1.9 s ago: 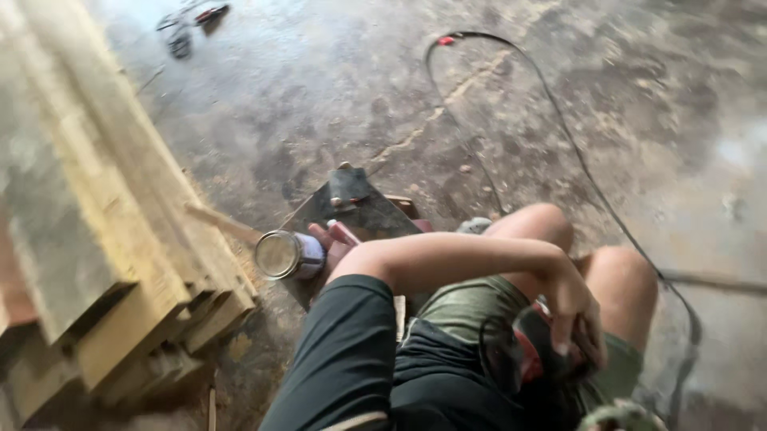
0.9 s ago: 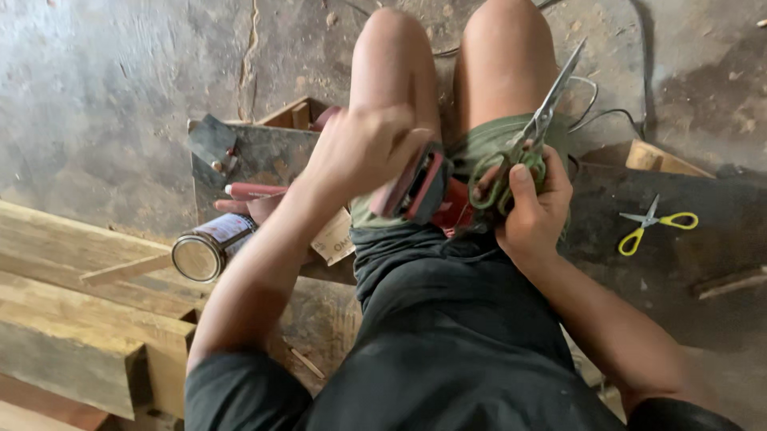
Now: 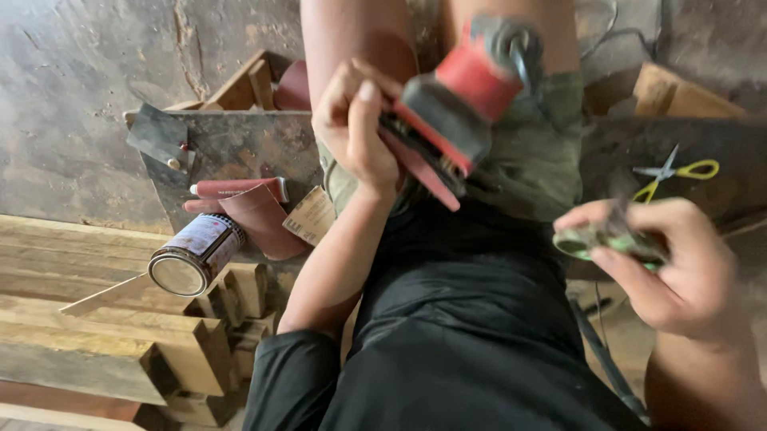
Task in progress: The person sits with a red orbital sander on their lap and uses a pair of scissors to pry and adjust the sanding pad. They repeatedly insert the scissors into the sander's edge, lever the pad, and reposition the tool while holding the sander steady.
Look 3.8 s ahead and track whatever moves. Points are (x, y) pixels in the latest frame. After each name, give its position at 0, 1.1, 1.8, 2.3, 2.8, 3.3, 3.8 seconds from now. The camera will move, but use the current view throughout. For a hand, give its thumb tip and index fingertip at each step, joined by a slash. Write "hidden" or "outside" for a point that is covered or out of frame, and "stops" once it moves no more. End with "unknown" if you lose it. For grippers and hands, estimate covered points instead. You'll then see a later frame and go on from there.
red and black orbital sander: (461, 96) (459, 116) (458, 113) (466, 105) (439, 92) (454, 103) (445, 108)
large green-handled scissors: (611, 233) (578, 226) (583, 213) (573, 242) (537, 223) (550, 234) (541, 242)
left hand: (369, 86)/(377, 108) (441, 221)/(395, 145) (472, 220)/(411, 119) (480, 221)/(419, 113) (454, 210)/(393, 96) (461, 219)/(402, 103) (451, 217)/(393, 114)
right hand: (596, 246)/(609, 216) (607, 245)/(592, 203) (624, 247)/(594, 189) (613, 299)/(593, 228) (565, 257)/(547, 207) (580, 276)/(561, 218) (575, 265)/(550, 228)

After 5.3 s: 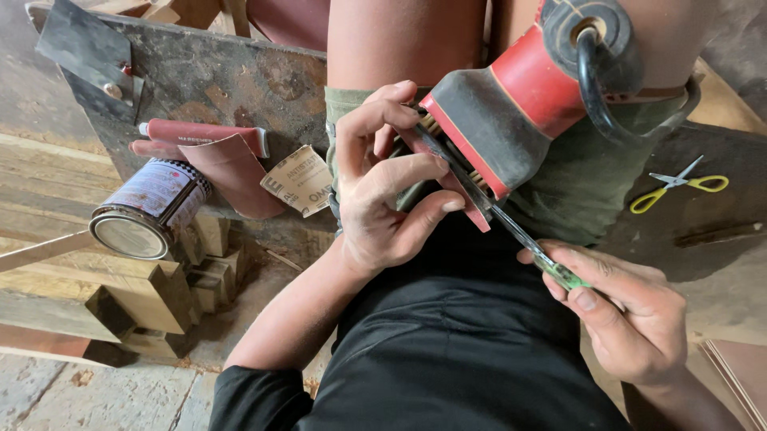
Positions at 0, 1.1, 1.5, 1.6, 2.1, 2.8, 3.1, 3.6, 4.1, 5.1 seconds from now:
red and black orbital sander: (518, 102) (511, 108) (514, 108) (513, 108) (511, 115) (514, 121) (514, 122) (511, 118) stops
large green-handled scissors: (537, 254) (527, 261) (528, 263) (527, 264) (522, 266) (511, 270) (509, 270) (500, 266) (503, 265) (506, 266)
left hand: (464, 196)/(438, 165) (452, 203)/(424, 175) (455, 207)/(422, 166) (453, 208)/(424, 171) (450, 213)/(427, 177) (446, 208)/(421, 164) (443, 219)/(429, 170) (441, 199)/(418, 170) (445, 196)/(427, 171) (440, 189)/(429, 172)
right hand: (575, 289)/(556, 249) (567, 295)/(547, 257) (570, 296)/(549, 256) (569, 297)/(548, 257) (566, 297)/(542, 258) (557, 295)/(522, 260) (558, 296)/(520, 261) (554, 291)/(516, 261) (558, 288)/(521, 258) (560, 284)/(520, 257)

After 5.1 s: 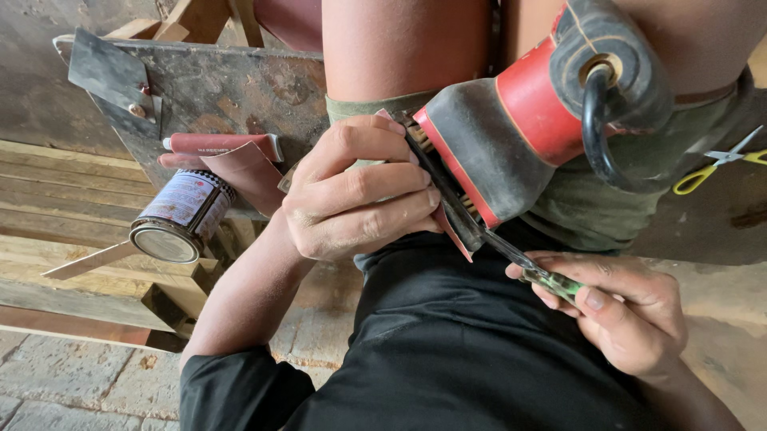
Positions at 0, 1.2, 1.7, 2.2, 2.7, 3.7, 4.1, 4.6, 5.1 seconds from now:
red and black orbital sander: (525, 117) (533, 117) (543, 114) (529, 113) (537, 114) stops
left hand: (448, 201)/(431, 188) (456, 226)/(444, 208) (458, 217)/(457, 220) (478, 244)/(462, 217) (489, 257)/(465, 221) (493, 260)/(474, 234) (491, 241)/(479, 240) (481, 230)/(477, 255) (496, 232)/(492, 246)

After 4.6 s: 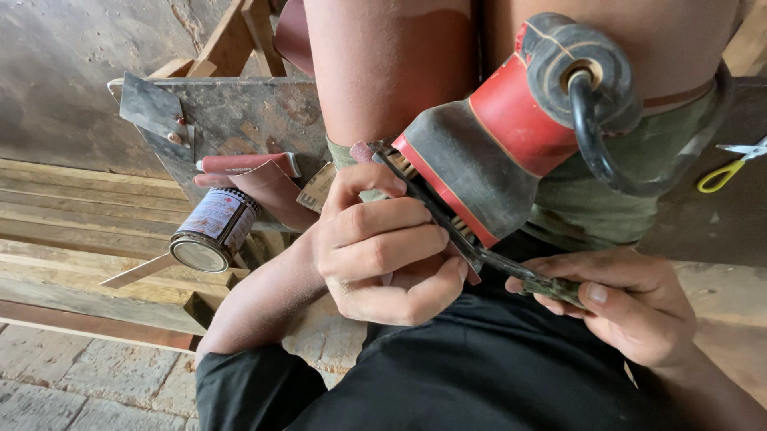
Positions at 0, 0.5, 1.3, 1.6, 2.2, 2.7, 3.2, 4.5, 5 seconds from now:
red and black orbital sander: (503, 135) (505, 134) (507, 135) (525, 123) (522, 119) (526, 120) (523, 124) (515, 130) (514, 130)
large green-handled scissors: (531, 279) (531, 280) (526, 280) (536, 274) (548, 265) (547, 272) (542, 278) (522, 276) (519, 275)
left hand: (461, 239)/(454, 262) (474, 240)/(466, 254) (454, 260)/(447, 255) (498, 260)/(483, 239) (488, 257)/(461, 233) (487, 242)/(467, 239) (487, 240)/(470, 246) (450, 238)/(458, 244) (443, 247)/(454, 242)
right hand: (591, 291)/(536, 266) (587, 290)/(535, 265) (579, 288)/(529, 263) (597, 280)/(539, 267) (617, 262)/(550, 258) (618, 270)/(559, 261) (608, 275)/(547, 269) (581, 262)/(534, 267) (579, 261)/(532, 266)

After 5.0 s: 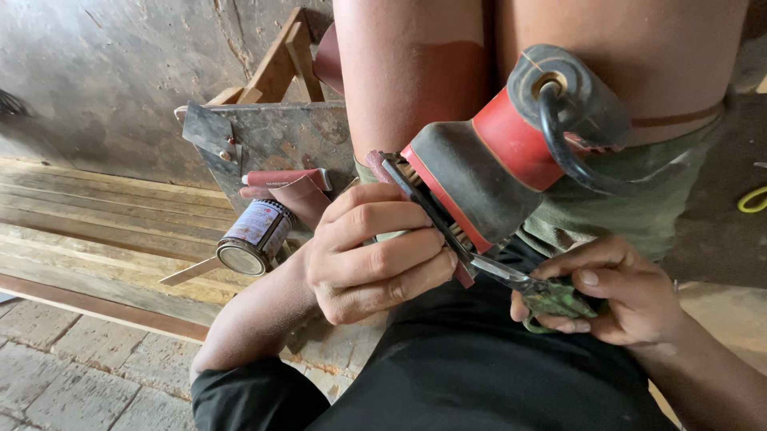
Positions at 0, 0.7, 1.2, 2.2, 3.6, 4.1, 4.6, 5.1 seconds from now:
red and black orbital sander: (506, 151) (505, 151) (505, 150) (504, 155) (509, 155) (516, 171) (530, 188) (530, 176)
large green-handled scissors: (531, 286) (528, 285) (523, 284) (525, 288) (530, 287) (614, 291) outside hidden
left hand: (445, 254)/(450, 249) (446, 273)/(455, 251) (447, 266)/(456, 252) (473, 272)/(458, 264) (455, 274)/(477, 248) (488, 288)/(515, 270) (490, 278)/(497, 260) (483, 226)/(482, 148)
right hand: (590, 274)/(544, 278) (583, 276)/(540, 274) (577, 272)/(536, 271) (581, 276)/(535, 279) (586, 276)/(540, 276) (662, 302)/(623, 277) outside/(715, 266) (664, 190)/(669, 164)

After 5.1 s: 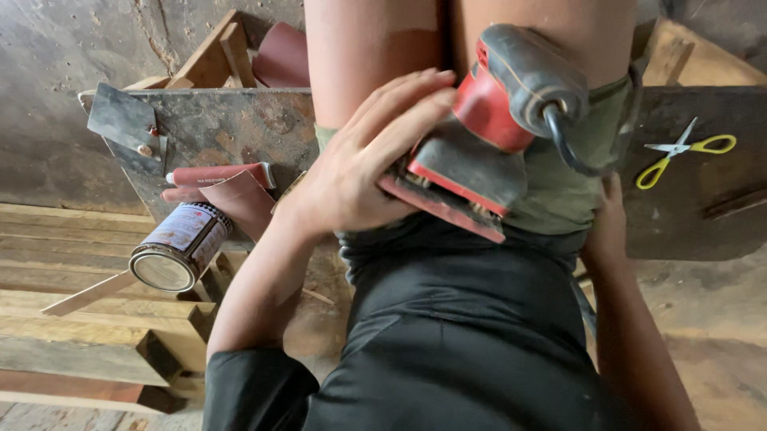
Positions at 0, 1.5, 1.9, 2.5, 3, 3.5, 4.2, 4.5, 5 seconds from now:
red and black orbital sander: (483, 134) (473, 157) (476, 173) (475, 168) (478, 175) (477, 175) (477, 179) stops
left hand: (439, 194)/(442, 101) (456, 216)/(444, 158) (462, 237)/(467, 199) (469, 244)/(473, 229) (471, 262)/(482, 243) (474, 267)/(484, 244) (467, 274)/(483, 251) (466, 271)/(483, 253) (468, 258)/(475, 248)
right hand: (576, 176)/(576, 156) (504, 225)/(527, 219) (501, 249)/(530, 228) (483, 243)/(513, 232) (497, 248)/(511, 240) (491, 247)/(508, 240) (497, 250)/(502, 240) (497, 250)/(500, 243) (484, 256)/(493, 246)

